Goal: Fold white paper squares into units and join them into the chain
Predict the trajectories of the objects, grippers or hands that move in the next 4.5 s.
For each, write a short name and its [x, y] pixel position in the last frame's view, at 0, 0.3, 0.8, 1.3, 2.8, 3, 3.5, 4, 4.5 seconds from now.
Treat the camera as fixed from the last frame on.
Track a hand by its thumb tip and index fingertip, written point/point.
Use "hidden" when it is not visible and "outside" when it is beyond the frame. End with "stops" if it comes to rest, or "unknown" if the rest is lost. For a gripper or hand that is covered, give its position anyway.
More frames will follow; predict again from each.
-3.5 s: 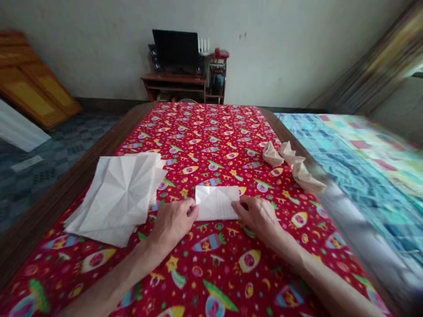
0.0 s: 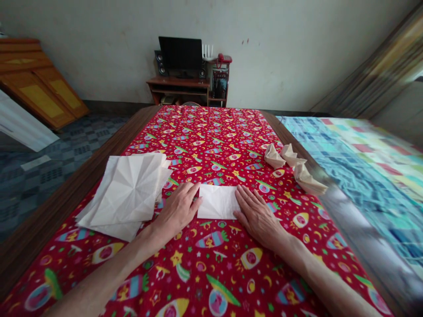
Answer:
folded white paper: [219, 202] [218, 202] [219, 202] [219, 202] [219, 202] [220, 202] [222, 195] [222, 197] [221, 216]
left hand: [201, 197]/[202, 185] [206, 191]/[200, 192] [205, 193]/[198, 196] [207, 193]/[212, 181] [191, 232]/[203, 219] [194, 224]/[206, 213] [205, 219]/[216, 197] [201, 211]/[213, 202] [208, 229]/[220, 227]
right hand: [236, 211]/[234, 193] [237, 212]/[234, 193] [237, 214]/[228, 203] [237, 214]/[229, 202] [238, 214]/[228, 202] [229, 220]/[222, 211] [220, 219]/[211, 211] [224, 218]/[216, 215] [242, 227]/[234, 227]

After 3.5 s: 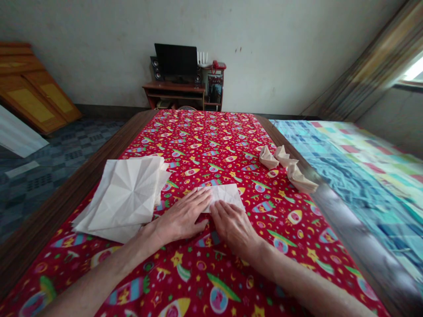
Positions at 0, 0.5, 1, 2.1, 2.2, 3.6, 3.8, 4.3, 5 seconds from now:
folded white paper: [220, 195] [221, 197] [220, 215] [219, 206] [218, 206] [220, 200] [219, 204] stops
left hand: [204, 219]/[214, 198] [200, 211]/[212, 203] [208, 229]/[219, 227] [204, 210]/[204, 186] [204, 209]/[205, 186] [221, 231]/[229, 214] [214, 232]/[226, 216] [196, 229]/[207, 220] [201, 207]/[205, 210]
right hand: [219, 219]/[210, 212] [222, 217]/[215, 215] [241, 225]/[232, 226] [231, 206]/[238, 213] [232, 205]/[238, 214] [226, 238]/[220, 215] [233, 240]/[226, 217] [238, 228]/[229, 218] [234, 212]/[237, 217]

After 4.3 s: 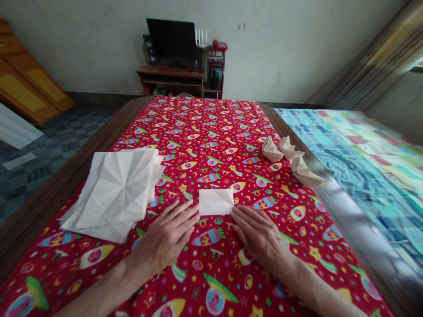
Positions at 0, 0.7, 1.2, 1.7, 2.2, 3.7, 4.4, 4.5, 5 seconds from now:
folded white paper: [216, 202] [217, 199] [217, 189] [215, 195] [216, 193] [216, 193] [215, 191] [214, 191] [213, 194]
left hand: [193, 226]/[204, 216] [198, 203]/[201, 206] [206, 208]/[216, 201] [211, 214]/[211, 217] [206, 207]/[202, 214] [206, 206]/[210, 192] [213, 228]/[224, 207] [212, 228]/[222, 209] [192, 233]/[204, 219]
right hand: [237, 225]/[228, 214] [233, 208]/[236, 213] [224, 204]/[224, 209] [231, 213]/[227, 214] [232, 224]/[223, 213] [231, 219]/[223, 212] [231, 219]/[226, 215] [231, 219]/[225, 211] [232, 218]/[229, 211]

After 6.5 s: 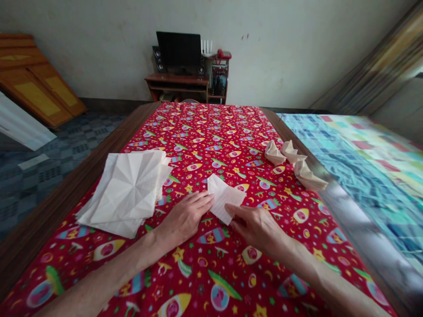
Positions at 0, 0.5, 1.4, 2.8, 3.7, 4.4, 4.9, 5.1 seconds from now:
folded white paper: [225, 198] [220, 194] [218, 191] [218, 190] [223, 193] [223, 195] [221, 194] [219, 192]
left hand: [199, 210]/[216, 201] [200, 210]/[216, 201] [200, 215]/[216, 206] [200, 218]/[220, 207] [200, 218]/[220, 208] [216, 201]/[224, 174] [217, 201]/[214, 182] [215, 198]/[211, 178]
right hand: [234, 221]/[226, 214] [226, 217]/[221, 217] [223, 198]/[229, 203] [225, 198]/[230, 198] [242, 230]/[234, 211] [233, 204]/[240, 195] [235, 199]/[234, 198] [233, 189]/[231, 185]

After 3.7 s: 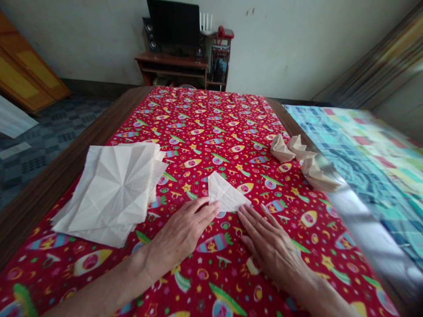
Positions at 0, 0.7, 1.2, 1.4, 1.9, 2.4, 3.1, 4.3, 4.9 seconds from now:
left hand: [200, 223]/[223, 212] [217, 202]/[227, 173] [218, 202]/[216, 181] [216, 199]/[212, 176] [214, 200]/[213, 172] [213, 200]/[213, 174] [215, 192]/[215, 178] [203, 201]/[216, 192] [209, 210]/[216, 193]
right hand: [247, 236]/[238, 215] [236, 206]/[244, 196] [238, 201]/[238, 199] [237, 190]/[234, 185] [235, 190]/[236, 180] [233, 191]/[234, 185] [229, 189]/[232, 186] [239, 204]/[227, 197] [241, 215]/[234, 195]

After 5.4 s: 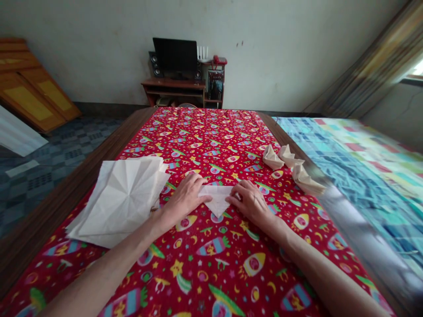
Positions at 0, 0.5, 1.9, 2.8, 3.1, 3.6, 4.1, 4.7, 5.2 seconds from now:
left hand: [209, 196]/[208, 186] [208, 198]/[205, 196] [203, 201]/[201, 205] [202, 193]/[204, 187] [225, 217]/[228, 199] [227, 222]/[230, 200] [207, 218]/[214, 201] [204, 196]/[209, 195] [203, 195]/[210, 191]
right hand: [228, 197]/[233, 197] [229, 196]/[228, 177] [237, 204]/[237, 209] [235, 197]/[237, 203] [235, 196]/[239, 204] [231, 215]/[220, 201] [241, 219]/[228, 206] [222, 204]/[220, 199] [225, 204]/[220, 198]

